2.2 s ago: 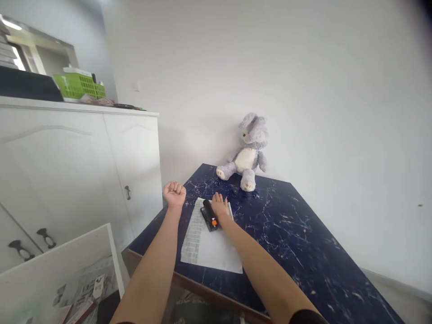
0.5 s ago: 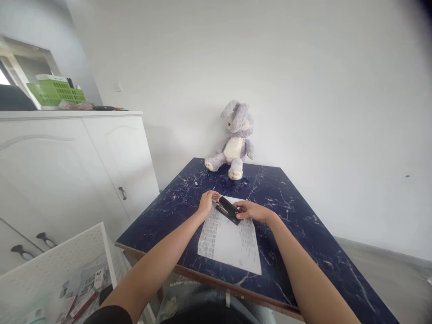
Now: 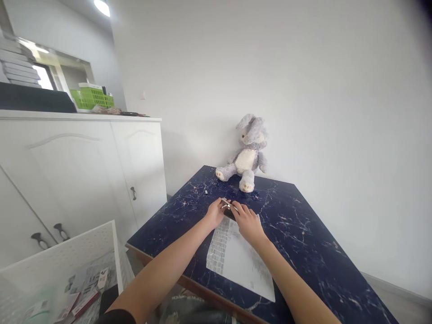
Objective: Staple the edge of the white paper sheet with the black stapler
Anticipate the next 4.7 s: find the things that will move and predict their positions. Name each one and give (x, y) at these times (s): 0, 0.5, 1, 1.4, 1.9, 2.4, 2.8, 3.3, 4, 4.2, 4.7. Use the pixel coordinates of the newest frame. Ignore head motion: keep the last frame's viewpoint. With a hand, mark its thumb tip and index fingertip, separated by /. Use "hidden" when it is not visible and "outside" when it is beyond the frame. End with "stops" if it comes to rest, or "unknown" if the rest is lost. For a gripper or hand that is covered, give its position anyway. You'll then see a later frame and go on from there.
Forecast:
black stapler: (229, 211) (239, 210) (242, 223) (242, 223) (242, 223) (238, 218) (239, 218) (239, 218) (240, 223) (252, 217) (284, 244)
white printed paper sheet: (238, 252) (238, 252) (238, 252) (238, 252) (238, 252) (238, 252) (238, 252) (238, 252) (238, 252) (238, 252) (242, 244)
small strip of staples: hidden hidden (236, 202) (265, 206) (282, 215) stops
small strip of staples: (206, 192) (206, 192) (206, 192) (206, 192) (206, 193) (223, 203) (227, 210) hidden hidden hidden hidden
left hand: (221, 197)/(225, 199) (218, 193)/(218, 194) (237, 207)/(235, 201) (215, 186)/(216, 187) (211, 192)/(208, 195) (225, 204)/(224, 204) (232, 213)/(232, 213) (230, 214)/(232, 214) (235, 225)/(236, 215) (236, 213)/(236, 210) (250, 252)/(257, 235)
right hand: (242, 217)/(229, 205) (244, 220)/(236, 209) (241, 211)/(235, 200) (266, 207)/(268, 207) (283, 211)/(284, 209) (235, 221)/(237, 220) (236, 223)/(238, 220) (236, 223)/(237, 219) (238, 229)/(239, 226) (249, 219)/(253, 219) (281, 249)/(289, 252)

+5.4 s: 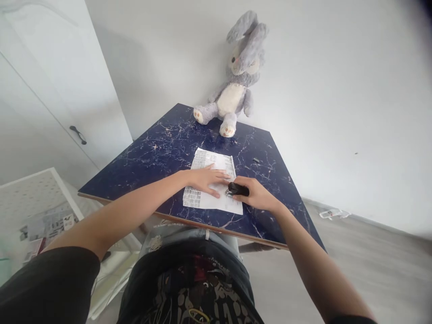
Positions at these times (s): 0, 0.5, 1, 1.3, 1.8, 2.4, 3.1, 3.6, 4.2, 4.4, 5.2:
black stapler: (238, 190) (228, 189) (235, 190) (258, 187) (213, 159) (192, 167) (192, 167) (192, 167) (231, 174) (229, 171) (225, 166)
left hand: (216, 198)/(225, 187) (219, 205)/(232, 189) (218, 205)/(234, 185) (217, 207)/(233, 185) (200, 138)/(191, 151) (161, 121)/(156, 139) (127, 117)/(133, 137) (147, 120)/(144, 137) (220, 159)/(223, 154) (214, 168)/(216, 161) (209, 147)/(214, 150)
right hand: (232, 199)/(229, 193) (227, 181)/(227, 183) (228, 192)/(227, 190) (254, 190)/(256, 189) (212, 167)/(213, 163) (246, 159)/(251, 156) (197, 148)/(198, 145) (193, 160)/(187, 155) (228, 165)/(230, 169) (231, 180)/(229, 173) (225, 173)/(224, 165)

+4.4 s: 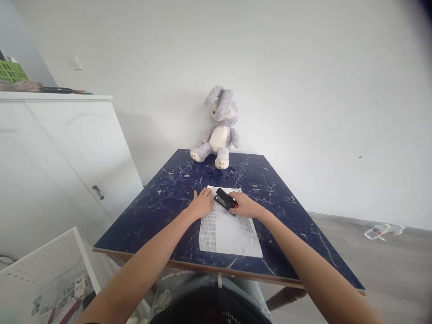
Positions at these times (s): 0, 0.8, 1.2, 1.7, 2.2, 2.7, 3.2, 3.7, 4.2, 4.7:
black stapler: (225, 201) (223, 197) (215, 195) (222, 199) (225, 202) (225, 202) (225, 202) (221, 200) stops
small strip of staples: hidden hidden hidden hidden (214, 190) (251, 179) (252, 182) stops
small strip of staples: hidden (186, 176) (186, 176) (186, 176) (186, 176) (187, 176) (187, 176) (204, 186) hidden hidden
left hand: (214, 200)/(216, 193) (206, 182)/(212, 183) (213, 186)/(213, 186) (205, 177)/(207, 177) (222, 194)/(221, 189) (199, 177)/(199, 179) (188, 179)/(190, 178) (205, 185)/(209, 185) (211, 198)/(214, 197) (211, 199)/(215, 199)
right hand: (231, 210)/(229, 203) (225, 203)/(223, 195) (224, 200)/(213, 195) (221, 201)/(223, 196) (220, 201)/(215, 193) (252, 180)/(249, 179) (249, 182)/(247, 178) (221, 202)/(221, 199) stops

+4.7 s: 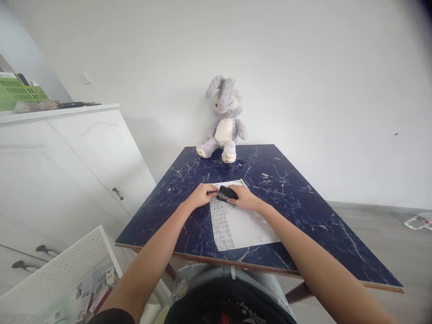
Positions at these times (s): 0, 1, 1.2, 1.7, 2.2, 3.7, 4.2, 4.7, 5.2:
black stapler: (227, 194) (217, 201) (217, 199) (264, 184) (248, 194) (234, 200) (224, 197) stops
white printed paper sheet: (238, 217) (238, 217) (238, 217) (236, 214) (222, 212) (205, 210) stops
left hand: (218, 194)/(222, 193) (205, 179)/(218, 180) (201, 177)/(216, 177) (230, 204)/(231, 192) (231, 212)/(234, 197) (227, 218)/(228, 192) (227, 223)/(230, 196) stops
right hand: (228, 200)/(229, 196) (217, 205)/(216, 201) (215, 205)/(215, 200) (264, 189)/(264, 187) (249, 198)/(249, 194) (237, 206)/(234, 201) (223, 187)/(225, 194) (223, 192)/(225, 194) (222, 189)/(224, 198)

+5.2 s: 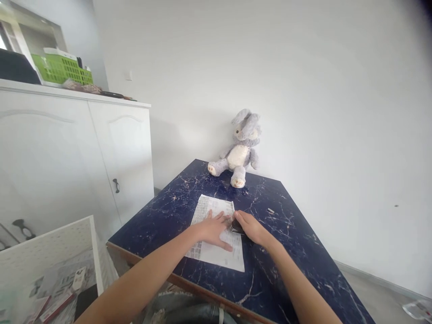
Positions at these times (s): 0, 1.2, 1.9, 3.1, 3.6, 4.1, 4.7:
black stapler: (237, 225) (261, 222) (240, 222) (240, 222) (241, 223) (239, 222) (225, 212)
left hand: (230, 251)/(236, 221) (194, 188)/(196, 195) (167, 179)/(162, 191) (178, 182)/(171, 191) (219, 195)/(224, 200) (219, 196)/(223, 199) (223, 203)/(225, 203)
right hand: (233, 214)/(231, 222) (261, 226)/(263, 225) unknown

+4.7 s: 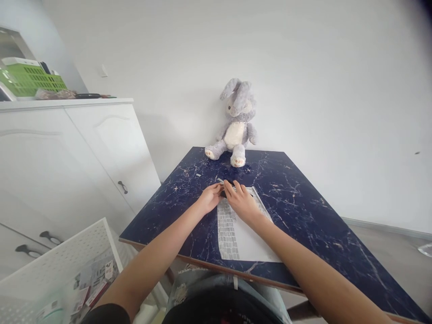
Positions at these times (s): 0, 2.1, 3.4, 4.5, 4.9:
black stapler: (225, 193) (239, 199) stops
small strip of staples: (198, 176) (198, 176) (207, 178) (211, 165) (205, 174)
left hand: (222, 184)/(225, 184) (194, 175)/(198, 178) (206, 178)/(209, 180) (213, 170)/(218, 169) (207, 176)/(210, 178)
right hand: (232, 197)/(221, 184) (243, 204)/(239, 199) (242, 204)/(238, 198) (241, 203)/(237, 197) (240, 201)/(237, 199)

